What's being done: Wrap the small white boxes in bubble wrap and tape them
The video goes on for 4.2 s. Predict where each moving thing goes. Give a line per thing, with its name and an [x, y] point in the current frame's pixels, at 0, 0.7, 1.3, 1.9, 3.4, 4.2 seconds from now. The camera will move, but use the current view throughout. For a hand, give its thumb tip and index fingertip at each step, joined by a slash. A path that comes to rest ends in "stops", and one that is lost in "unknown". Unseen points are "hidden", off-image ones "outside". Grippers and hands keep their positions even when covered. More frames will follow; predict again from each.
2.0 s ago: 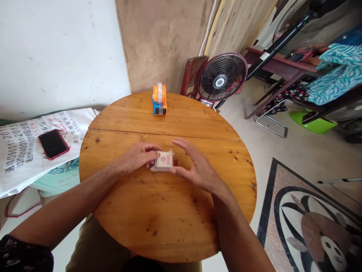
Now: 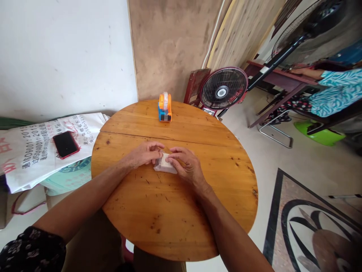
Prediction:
pinkish bubble wrap sheet: [165, 164] [167, 164] [169, 158] [170, 156] [170, 156] [170, 153]
left hand: [163, 155]/[165, 149] [167, 161]/[167, 150] [167, 167]/[170, 139] [168, 172]/[170, 136] [162, 155]/[168, 141] [166, 148]/[161, 145]
right hand: [169, 158]/[168, 159] [175, 152]/[173, 156] [181, 136]/[179, 141] [177, 125]/[177, 129] [179, 141]/[179, 148] [182, 140]/[178, 142]

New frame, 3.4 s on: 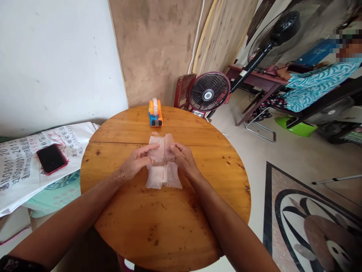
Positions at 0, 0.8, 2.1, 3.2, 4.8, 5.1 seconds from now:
pinkish bubble wrap sheet: [163, 161] [162, 159] [158, 158] [159, 171] stops
left hand: [154, 161]/[160, 146] [158, 154]/[153, 151] [135, 140]/[134, 135] [161, 211]/[168, 211] [166, 187]/[159, 148] [166, 185]/[157, 148]
right hand: [171, 146]/[171, 153] [173, 144]/[169, 147] [180, 147]/[179, 144] [179, 147]/[179, 143] [171, 163]/[164, 163] [164, 176]/[152, 160]

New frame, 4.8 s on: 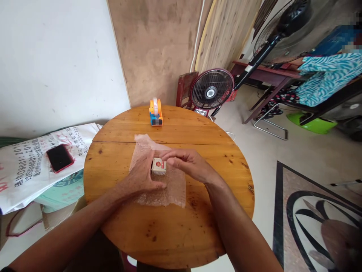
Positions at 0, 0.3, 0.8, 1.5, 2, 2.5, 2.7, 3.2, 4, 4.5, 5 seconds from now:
small white box with red print: [159, 166] [159, 166] [193, 158] [205, 162] [205, 162] [205, 162] [205, 162] [205, 162] [168, 207] [164, 162] [161, 161]
left hand: [165, 185]/[158, 147] [165, 183]/[157, 146] [164, 184]/[160, 150] [163, 184]/[159, 151] [161, 180]/[158, 154] [161, 179]/[158, 162] [161, 180]/[159, 162] [162, 184]/[160, 161] [162, 181]/[159, 168] [164, 185]/[158, 151] [149, 165]/[153, 145]
right hand: [168, 160]/[162, 161] [163, 174]/[151, 158] [197, 165]/[190, 156] [167, 159]/[162, 150] [166, 154]/[165, 146] [168, 152]/[170, 143] [170, 152]/[172, 143] [177, 160]/[174, 151] [174, 211]/[164, 198] [168, 167]/[164, 159] unknown

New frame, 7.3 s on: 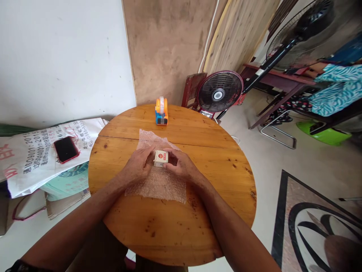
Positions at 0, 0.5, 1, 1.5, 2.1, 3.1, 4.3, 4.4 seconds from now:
pinkish bubble wrap sheet: [157, 168] [160, 169] [163, 154] [163, 149] [163, 148] [161, 148] stops
left hand: [147, 164]/[156, 147] [147, 172]/[152, 165] [150, 167]/[153, 169] [155, 153]/[153, 154] [161, 153]/[157, 154] [159, 152]/[155, 156] [148, 156]/[142, 155] [148, 155]/[142, 156]
right hand: [164, 165]/[160, 152] [165, 159]/[162, 149] [178, 142]/[169, 140] [170, 154]/[170, 147] [171, 152]/[171, 149] [161, 163]/[160, 155] stops

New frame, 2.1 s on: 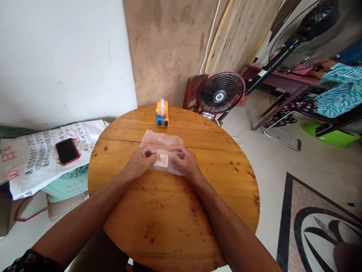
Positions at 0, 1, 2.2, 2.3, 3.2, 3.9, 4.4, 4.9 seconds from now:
pinkish bubble wrap sheet: [162, 152] [160, 151] [157, 154] [158, 153] [167, 152] [170, 154] stops
left hand: [160, 156]/[157, 157] [158, 156]/[155, 159] [148, 159]/[142, 158] [148, 158]/[141, 159] [161, 159]/[159, 160] [159, 162]/[163, 163] stops
right hand: [171, 155]/[171, 152] [160, 166]/[160, 159] [160, 167]/[157, 160] [161, 166]/[158, 160] [159, 168]/[159, 150] [176, 162]/[172, 145] [179, 158]/[187, 143] [176, 160]/[176, 148]

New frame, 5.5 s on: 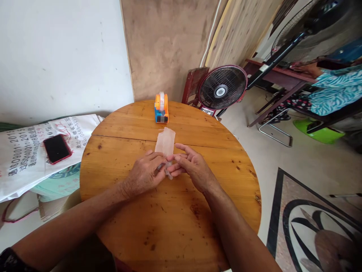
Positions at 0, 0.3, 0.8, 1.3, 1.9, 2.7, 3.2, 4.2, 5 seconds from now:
pinkish bubble wrap sheet: [165, 152] [165, 152] [165, 152] [164, 152] [165, 151] [166, 152] [165, 152] [164, 152] [162, 168]
left hand: [162, 165]/[168, 165] [167, 166]/[165, 156] [158, 169]/[164, 165] [159, 169]/[164, 164] [160, 168]/[164, 165] [160, 169]/[164, 164] [160, 170]/[165, 165] [160, 167]/[165, 158] [160, 165]/[163, 164]
right hand: [174, 156]/[174, 145] [175, 162]/[172, 145] [178, 161]/[174, 142] [182, 141]/[177, 136] [171, 130]/[169, 133] [161, 135]/[165, 135] [162, 137]/[163, 131] [163, 139]/[167, 141] [165, 172]/[162, 174]

